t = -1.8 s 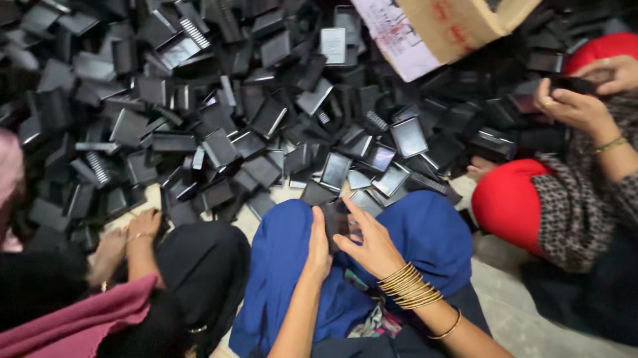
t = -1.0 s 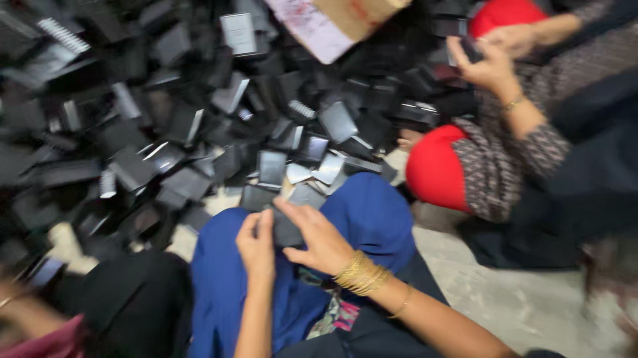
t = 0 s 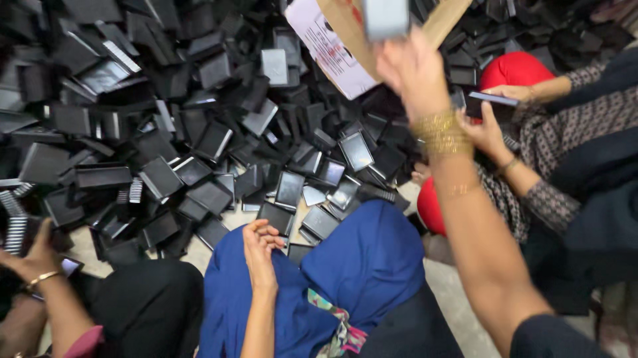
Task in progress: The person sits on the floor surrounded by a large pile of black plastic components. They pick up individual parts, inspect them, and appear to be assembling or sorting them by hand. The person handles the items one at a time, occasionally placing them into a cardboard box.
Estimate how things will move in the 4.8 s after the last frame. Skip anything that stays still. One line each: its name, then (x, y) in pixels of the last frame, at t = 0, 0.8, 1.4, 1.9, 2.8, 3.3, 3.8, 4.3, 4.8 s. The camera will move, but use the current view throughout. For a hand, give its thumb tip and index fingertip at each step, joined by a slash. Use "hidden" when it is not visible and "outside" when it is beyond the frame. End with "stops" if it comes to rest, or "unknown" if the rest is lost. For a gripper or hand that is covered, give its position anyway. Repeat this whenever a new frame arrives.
ribbed black plastic case half: hidden (323, 214) (296, 251) (327, 252) (316, 262) (301, 275) (401, 20) hidden hidden
black plastic case half: hidden hidden (431, 264) (339, 246) (322, 262) (306, 279) (403, 20) hidden hidden
left hand: (248, 231)/(265, 222) (320, 233)/(334, 213) (291, 247)/(282, 223) (326, 256)/(318, 224) (286, 236)/(301, 242) (249, 244)/(278, 254) (246, 241)/(250, 226) (268, 229)/(278, 224) (290, 228)/(299, 229)
right hand: (389, 60)/(388, 49) (428, 256)/(426, 250) (423, 284)/(440, 259) (344, 276)/(348, 226) (330, 281)/(325, 245) (315, 292)/(316, 272) (400, 58)/(398, 48) (353, 195)/(373, 172) (356, 194)/(359, 171)

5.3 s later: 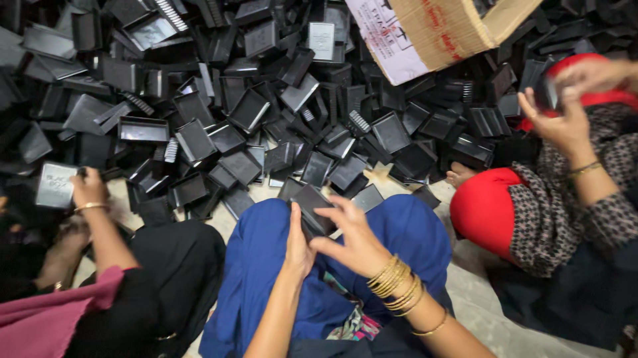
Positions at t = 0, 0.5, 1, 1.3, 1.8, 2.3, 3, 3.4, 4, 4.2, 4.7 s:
ribbed black plastic case half: (313, 211) (323, 213) (322, 216) (325, 217) (329, 220) (328, 230) (318, 243) hidden hidden hidden hidden
black plastic case half: hidden hidden hidden hidden hidden hidden hidden hidden (423, 163) (396, 172) (313, 225)
left hand: (297, 206)/(320, 201) (302, 204)/(316, 186) (303, 207)/(315, 187) (308, 208)/(320, 190) (313, 210)/(325, 192) (293, 212)/(310, 211) (270, 220)/(299, 227) (269, 213)/(291, 203) (299, 208)/(312, 212) (313, 209)/(325, 209) (307, 209)/(304, 190)
right hand: (319, 243)/(324, 211) (331, 230)/(340, 195) (328, 245)/(333, 198) (329, 246)/(336, 198) (330, 242)/(335, 193) (332, 246)/(333, 211) (329, 258)/(334, 238) (478, 15)/outside (410, 162)/(434, 150) (396, 183)/(411, 168) (402, 185)/(409, 177)

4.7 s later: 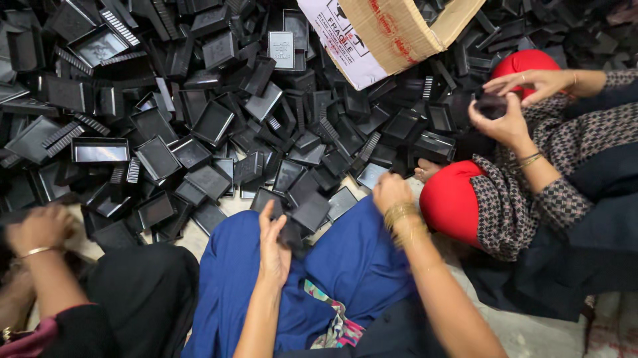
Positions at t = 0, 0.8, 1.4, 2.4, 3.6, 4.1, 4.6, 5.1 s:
black plastic case half: (289, 233) (281, 227) (283, 226) (299, 226) (286, 254) (425, 32) hidden hidden
black plastic case half: hidden hidden (360, 168) (306, 223) (288, 257) (425, 32) hidden hidden
black plastic case half: hidden hidden hidden hidden hidden hidden (325, 187) (276, 223)
left hand: (282, 217)/(277, 198) (256, 213)/(281, 199) (258, 211)/(281, 198) (278, 212)/(294, 199) (246, 224)/(276, 243) (243, 221)/(262, 211) (257, 211)/(277, 212) (252, 210)/(272, 202)
right hand: (374, 185)/(380, 176) (356, 187)/(350, 178) (352, 181)/(369, 155) (303, 236)/(316, 203) (295, 275)/(289, 246) (411, 64)/(437, 33) (315, 190)/(322, 175) (317, 193)/(316, 185)

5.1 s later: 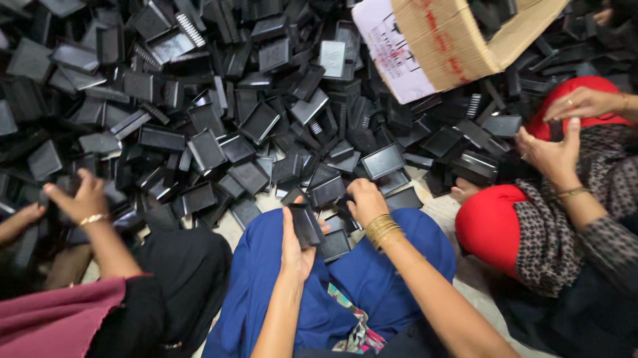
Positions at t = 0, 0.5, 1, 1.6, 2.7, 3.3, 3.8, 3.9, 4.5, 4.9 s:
black plastic case half: (306, 225) (334, 242) (323, 230) (318, 226) (317, 252) (410, 77) hidden hidden hidden hidden
black plastic case half: (348, 206) (343, 236) (332, 226) (327, 225) (319, 255) (410, 77) hidden hidden hidden hidden
black plastic case half: hidden hidden hidden hidden hidden hidden (419, 160) (422, 158) (369, 173) (339, 228)
left hand: (285, 209)/(305, 204) (320, 216)/(333, 213) (299, 210)/(317, 200) (301, 211)/(317, 199) (283, 220)/(304, 238) (277, 218)/(297, 209) (298, 213)/(314, 218) (295, 213)/(312, 218) (316, 216)/(321, 209) (328, 219)/(316, 203)
right hand: (349, 201)/(349, 193) (343, 222)/(342, 208) (329, 238)/(342, 211) (327, 245)/(334, 205) (324, 271)/(322, 244) (411, 114)/(415, 97) (420, 164)/(423, 158) (422, 163)/(429, 156) (367, 187)/(371, 177) (342, 233)/(341, 219)

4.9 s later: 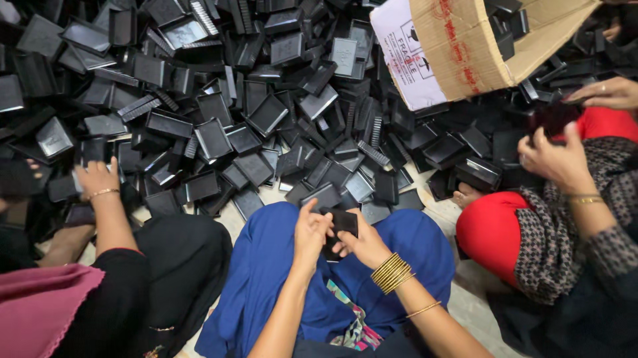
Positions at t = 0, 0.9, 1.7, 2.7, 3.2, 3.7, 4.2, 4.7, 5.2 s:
black plastic case half: (340, 226) (319, 202) (327, 228) (323, 246) (329, 247) hidden hidden hidden hidden
black plastic case half: (386, 187) (388, 178) (340, 213) (323, 251) (330, 252) hidden hidden hidden hidden
black plastic case: hidden hidden hidden hidden hidden hidden (369, 118) (324, 230) (315, 221)
left hand: (330, 216)/(318, 200) (316, 213)/(323, 209) (310, 208)/(319, 193) (279, 214)/(301, 229) (292, 216)/(308, 228) (292, 211)/(307, 212) (301, 215)/(313, 223) (304, 209)/(329, 203) (297, 207)/(315, 199)
right hand: (343, 230)/(342, 216) (375, 185)/(397, 174) (336, 238)/(348, 208) (330, 267)/(334, 233) (340, 258)/(343, 239) (471, 76)/(507, 52) (364, 137)/(376, 109) (330, 225)/(336, 191) (339, 236)/(344, 218)

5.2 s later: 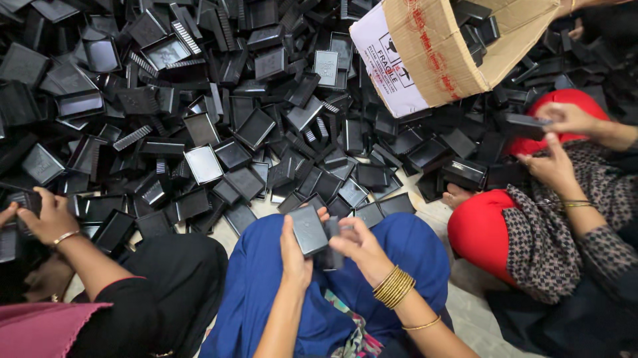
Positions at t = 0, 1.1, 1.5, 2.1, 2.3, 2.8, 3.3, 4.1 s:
black plastic case: (309, 230) (327, 238) (328, 242) (324, 253) (452, 59) hidden hidden hidden
black plastic case: hidden hidden hidden hidden hidden (378, 117) (324, 220) (312, 234)
left hand: (290, 217)/(307, 207) (316, 220)/(328, 205) (290, 218)/(310, 216) (279, 226)/(306, 244) (274, 223)/(299, 216) (288, 223)/(307, 226) (298, 219)/(313, 210) (286, 220)/(312, 214)
right hand: (333, 243)/(337, 225) (324, 243)/(335, 210) (334, 256)/(333, 216) (335, 268)/(336, 251) (442, 101)/(438, 95) (369, 128)/(371, 121) (342, 220)/(331, 210) (331, 247)/(321, 223)

